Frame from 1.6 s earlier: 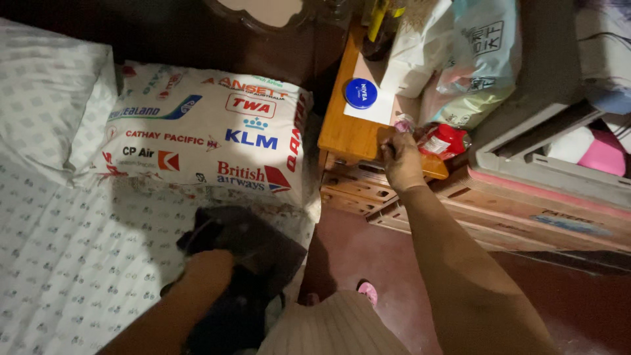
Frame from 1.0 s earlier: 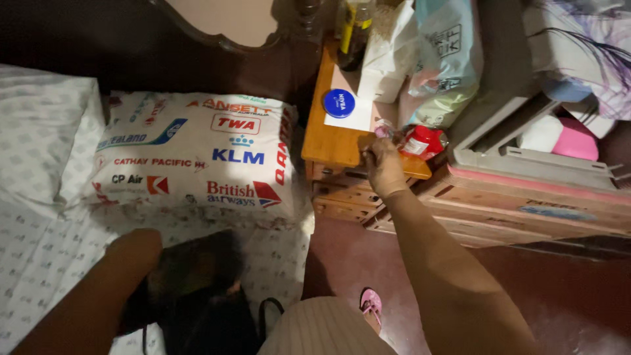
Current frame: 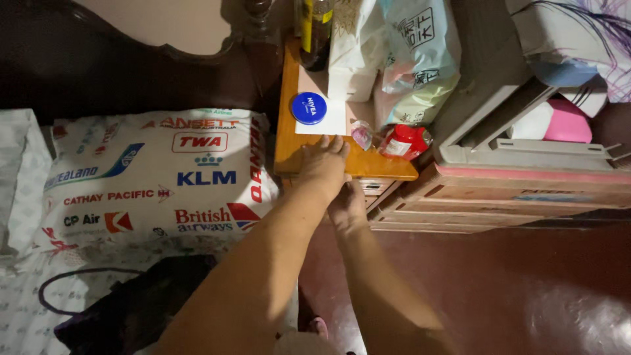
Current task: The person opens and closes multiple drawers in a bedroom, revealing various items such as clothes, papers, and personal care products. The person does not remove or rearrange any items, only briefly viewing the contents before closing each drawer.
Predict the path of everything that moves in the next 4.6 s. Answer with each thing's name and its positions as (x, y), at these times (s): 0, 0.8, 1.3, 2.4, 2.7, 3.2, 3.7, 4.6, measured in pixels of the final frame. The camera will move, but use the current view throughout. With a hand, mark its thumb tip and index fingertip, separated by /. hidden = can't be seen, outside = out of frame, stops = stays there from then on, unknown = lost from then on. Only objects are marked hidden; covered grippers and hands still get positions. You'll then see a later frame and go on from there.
wooden drawer with red Swatch box: (357, 185) (359, 207) (363, 233) (340, 224) (340, 224) (340, 224) (340, 224) (349, 222)
left hand: (346, 180)/(345, 144) (346, 181)/(344, 144) (345, 179)/(344, 142) (308, 298)/(283, 262) (300, 310)/(286, 267) (292, 312)/(287, 267) (288, 294)/(287, 263) (305, 216)/(313, 175)
right hand: (350, 174)/(334, 164) (343, 210)/(333, 210) (348, 258)/(341, 261) (356, 281)/(357, 270) (363, 305)/(370, 272) (369, 313)/(371, 275) (373, 313)/(371, 275) (337, 264)/(334, 267)

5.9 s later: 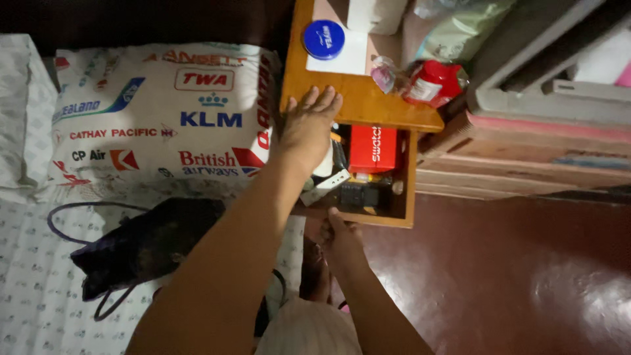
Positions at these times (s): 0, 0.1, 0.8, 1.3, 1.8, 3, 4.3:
wooden drawer with red Swatch box: (357, 176) (354, 175) (358, 175) (353, 169) (357, 168) (362, 129) (361, 135)
left hand: (314, 124)/(338, 95) (312, 123)/(337, 94) (317, 123)/(339, 96) (301, 204)/(292, 199) (318, 174)/(316, 173) (347, 139)/(332, 117) (342, 115)/(349, 91)
right hand: (331, 211)/(333, 219) (330, 211)/(331, 219) (331, 210)/(332, 221) (400, 213)/(390, 208) (400, 175)/(391, 169) (373, 150)/(381, 133) (356, 168)/(355, 165)

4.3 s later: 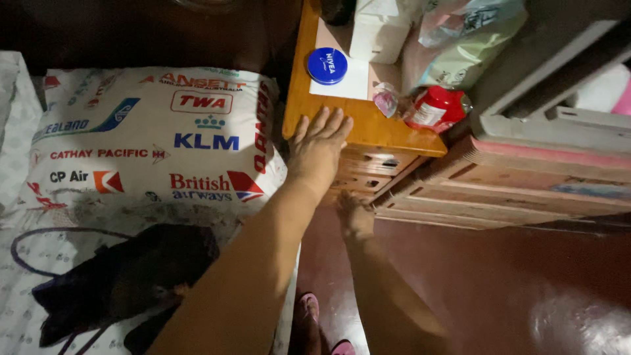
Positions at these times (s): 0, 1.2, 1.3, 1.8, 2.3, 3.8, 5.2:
wooden drawer with yellow tube and toiletries: (355, 183) (351, 203) (352, 206) (343, 213) (346, 212) (346, 218) (346, 178)
left hand: (341, 141)/(348, 118) (335, 137)/(348, 114) (328, 137)/(348, 112) (312, 240)/(293, 213) (301, 316)/(278, 297) (298, 249)/(314, 240) (306, 161)/(310, 169)
right hand: (352, 193)/(350, 190) (341, 230)/(333, 229) (340, 237)/(331, 236) (328, 252)/(324, 252) (356, 276)/(353, 277) (365, 260)/(356, 254) (397, 169)/(363, 167)

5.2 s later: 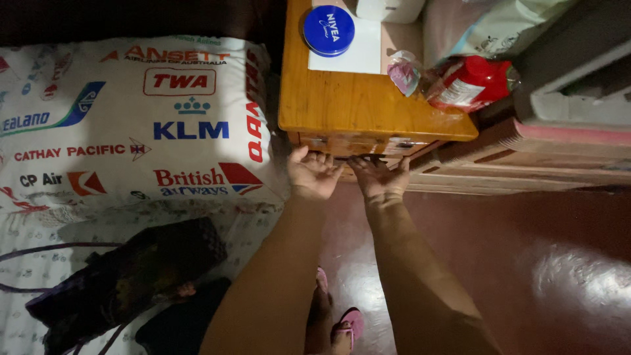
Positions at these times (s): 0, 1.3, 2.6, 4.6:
wooden drawer with white tablet: hidden (349, 174) (342, 201) (345, 230)
left hand: (306, 147)/(311, 156) (322, 240)/(299, 215) (310, 240)/(291, 211) (302, 269)/(289, 262)
right hand: (412, 157)/(371, 152) (374, 174)/(352, 169) (340, 225)/(336, 226) (366, 303)/(368, 281)

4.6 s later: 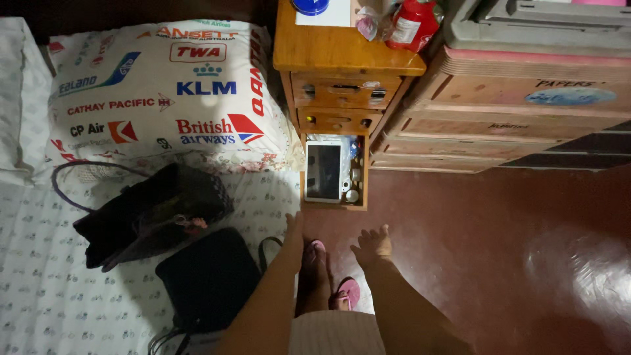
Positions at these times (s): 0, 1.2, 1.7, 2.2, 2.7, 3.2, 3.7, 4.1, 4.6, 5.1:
wooden drawer with white tablet: (335, 173) (335, 173) (335, 173) (336, 166) (334, 161) (337, 139) (340, 133) stops
wooden drawer with dark cloth: hidden hidden hidden hidden hidden hidden (336, 143) (342, 141) (343, 148) (342, 170)
left hand: (298, 213)/(289, 215) (270, 149)/(291, 144) (293, 172)/(309, 166) (303, 172)/(317, 165) (303, 167)/(318, 161) (299, 159)/(315, 154) (312, 153)/(317, 144) (317, 151)/(320, 141) (309, 147)/(316, 143) (308, 156)/(311, 149)
right hand: (360, 252)/(362, 234) (393, 160)/(364, 152) (355, 199)/(337, 196) (342, 197)/(337, 194) (347, 178)/(342, 178) (345, 145)/(349, 133) (347, 145)/(345, 138) (347, 132)/(344, 125) (343, 163)/(339, 154) (341, 196)/(339, 200)

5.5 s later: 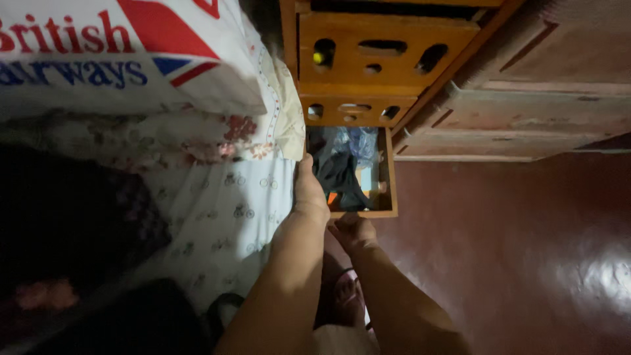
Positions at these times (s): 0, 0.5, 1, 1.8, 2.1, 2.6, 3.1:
wooden drawer with dark cloth: (350, 172) (346, 172) (346, 172) (346, 172) (349, 159) (353, 122) (346, 108)
left hand: (304, 156)/(303, 152) (299, 158)/(299, 156) (315, 158)/(306, 158) (352, 171)/(324, 154) (351, 165)/(325, 154) (343, 152)/(325, 141) (350, 155)/(326, 137)
right hand: (354, 215)/(346, 214) (395, 219)/(366, 215) (392, 210)/(401, 213) (371, 199)/(386, 202) (363, 182)/(347, 181) (385, 128)/(361, 131) (388, 100)/(362, 99)

